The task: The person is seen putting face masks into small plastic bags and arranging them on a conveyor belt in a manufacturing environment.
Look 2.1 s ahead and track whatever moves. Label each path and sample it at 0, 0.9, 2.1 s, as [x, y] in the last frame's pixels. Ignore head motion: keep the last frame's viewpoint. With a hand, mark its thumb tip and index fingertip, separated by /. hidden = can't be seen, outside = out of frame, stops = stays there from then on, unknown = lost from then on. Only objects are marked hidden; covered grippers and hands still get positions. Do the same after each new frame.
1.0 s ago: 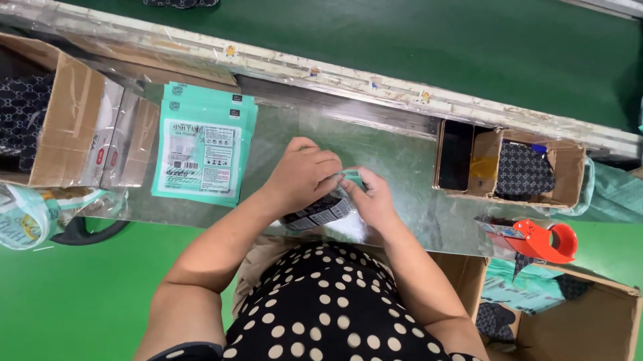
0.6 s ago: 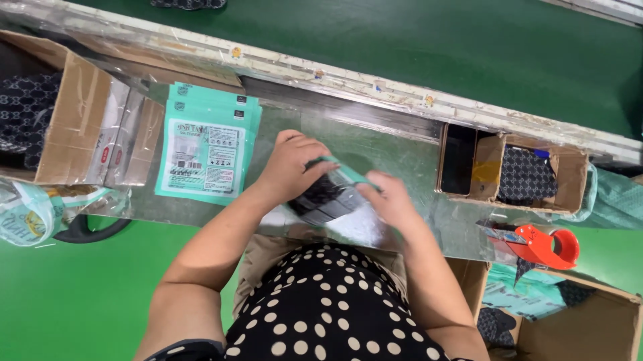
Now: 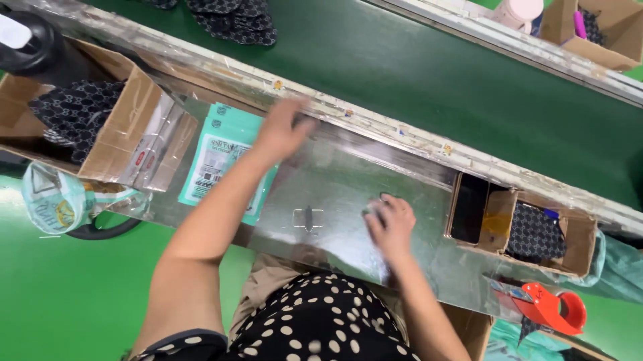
stack of black patterned face masks: hidden [306, 21] [360, 209]
left hand: [314, 124]/[309, 103] [311, 58]/[318, 43] [347, 212]/[357, 166]
right hand: [370, 216]/[376, 201] [369, 209]/[373, 197] [349, 220]/[394, 181]

